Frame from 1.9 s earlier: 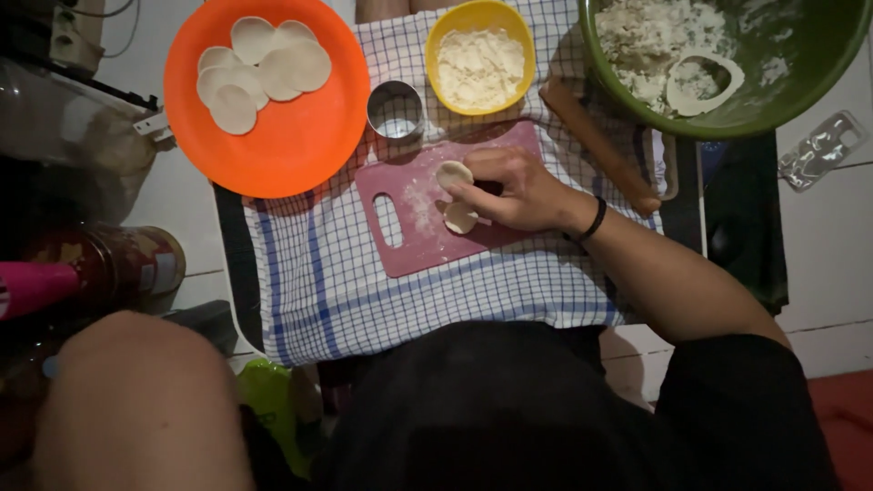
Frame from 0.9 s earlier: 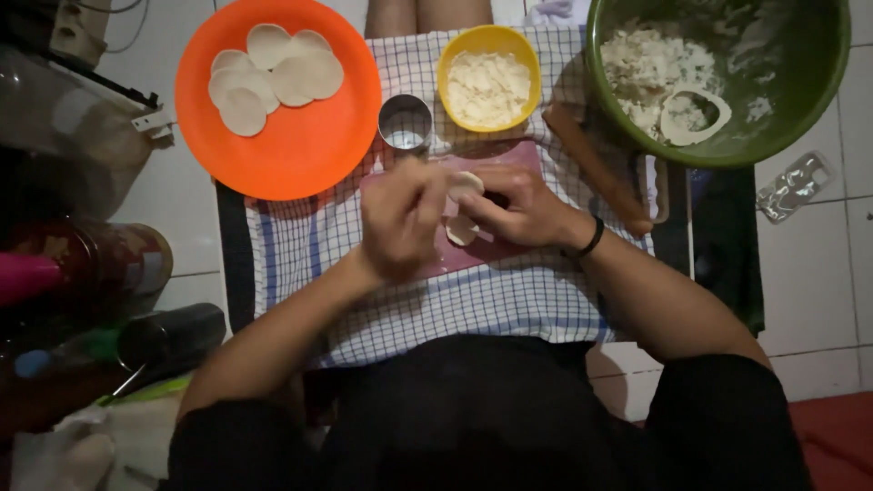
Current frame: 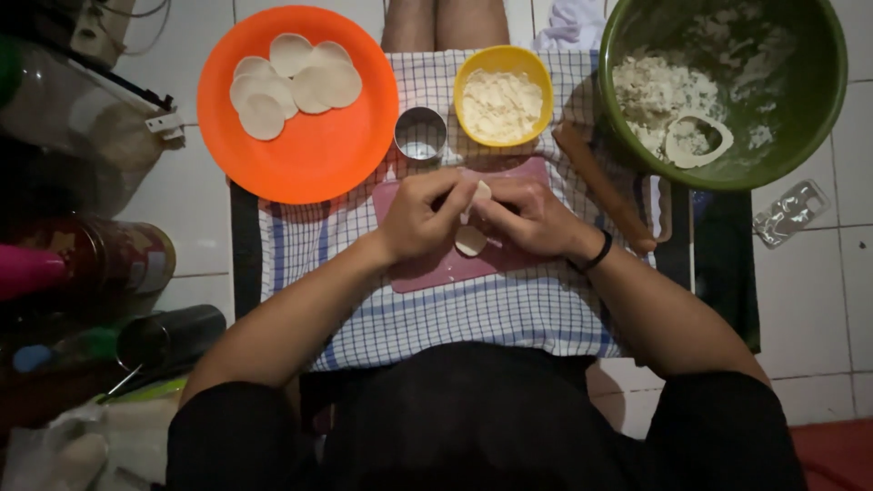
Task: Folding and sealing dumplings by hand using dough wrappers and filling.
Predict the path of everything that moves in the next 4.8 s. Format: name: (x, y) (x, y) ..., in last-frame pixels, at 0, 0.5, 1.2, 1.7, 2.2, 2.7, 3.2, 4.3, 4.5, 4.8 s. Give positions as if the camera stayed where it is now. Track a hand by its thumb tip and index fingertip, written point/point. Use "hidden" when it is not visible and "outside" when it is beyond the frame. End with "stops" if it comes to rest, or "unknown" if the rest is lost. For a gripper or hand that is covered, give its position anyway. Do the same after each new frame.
round white dough wrapper: (477, 195) (479, 199) (475, 186) (478, 186) (480, 191) (480, 194) (476, 193) (472, 180) stops
left hand: (482, 181)/(469, 209) (479, 189)/(481, 197) (482, 186)/(486, 182) (482, 188)/(488, 182) (485, 196)/(486, 192) (482, 196)/(482, 198) (480, 199)/(484, 200) (470, 180)/(486, 181) (469, 181)/(487, 181) (463, 180)/(480, 181)
right hand: (476, 204)/(489, 228) (472, 207)/(490, 232) (472, 204)/(488, 228) (478, 200)/(493, 227) (481, 210)/(493, 238) (478, 215)/(493, 239) (483, 208)/(495, 233) (469, 194)/(484, 226) stops

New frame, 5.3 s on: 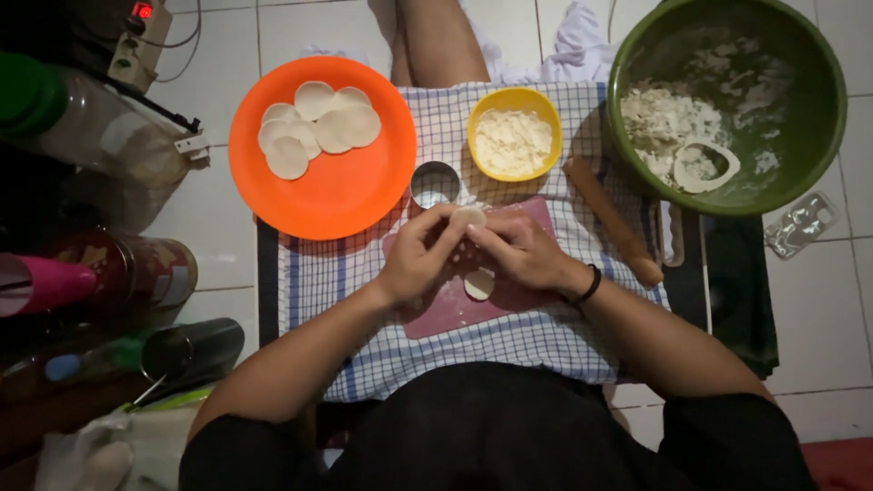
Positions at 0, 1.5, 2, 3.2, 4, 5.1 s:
left hand: (466, 222)/(481, 224) (474, 220)/(488, 226) (476, 220)/(491, 224) (467, 211)/(479, 225) (467, 211)/(486, 207) (480, 216)/(500, 211)

